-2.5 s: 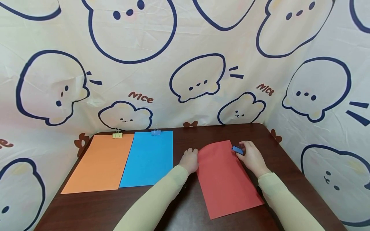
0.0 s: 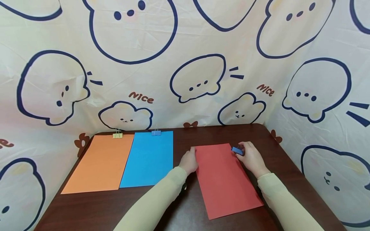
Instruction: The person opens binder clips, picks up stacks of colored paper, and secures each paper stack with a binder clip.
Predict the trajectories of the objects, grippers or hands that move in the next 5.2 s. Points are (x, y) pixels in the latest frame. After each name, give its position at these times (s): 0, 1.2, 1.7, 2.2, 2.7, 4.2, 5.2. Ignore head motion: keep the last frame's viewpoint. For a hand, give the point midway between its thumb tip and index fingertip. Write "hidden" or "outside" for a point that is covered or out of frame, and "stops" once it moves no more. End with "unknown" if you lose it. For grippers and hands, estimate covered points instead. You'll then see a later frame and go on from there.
red paper stack: (224, 178) (221, 177) (219, 178) (216, 177) (216, 177) (216, 179) (213, 180)
blue binder clip: (237, 151) (236, 151) (234, 150) (232, 150) (225, 149) (211, 142) (209, 144)
left hand: (192, 155) (191, 156) (189, 157) stops
right hand: (234, 149) (233, 150) (232, 149) (229, 149) (223, 149) (208, 141) (205, 142)

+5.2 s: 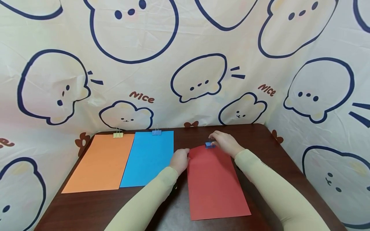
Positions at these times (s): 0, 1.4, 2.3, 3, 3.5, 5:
left hand: (187, 157) (186, 157) (185, 156) (184, 157) (183, 157) (171, 177)
right hand: (206, 142) (206, 145) (205, 142) (202, 174) (201, 189) (206, 198)

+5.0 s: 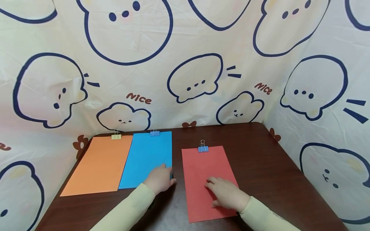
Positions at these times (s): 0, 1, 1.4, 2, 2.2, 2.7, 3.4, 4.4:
red paper stack: (210, 182) (203, 172) (201, 167) (197, 160) (196, 158) (194, 156) stops
blue binder clip: (203, 148) (199, 142) (197, 138) (195, 134) (193, 133) stops
right hand: (205, 197) (198, 186) (195, 179) (190, 172) (188, 170) stops

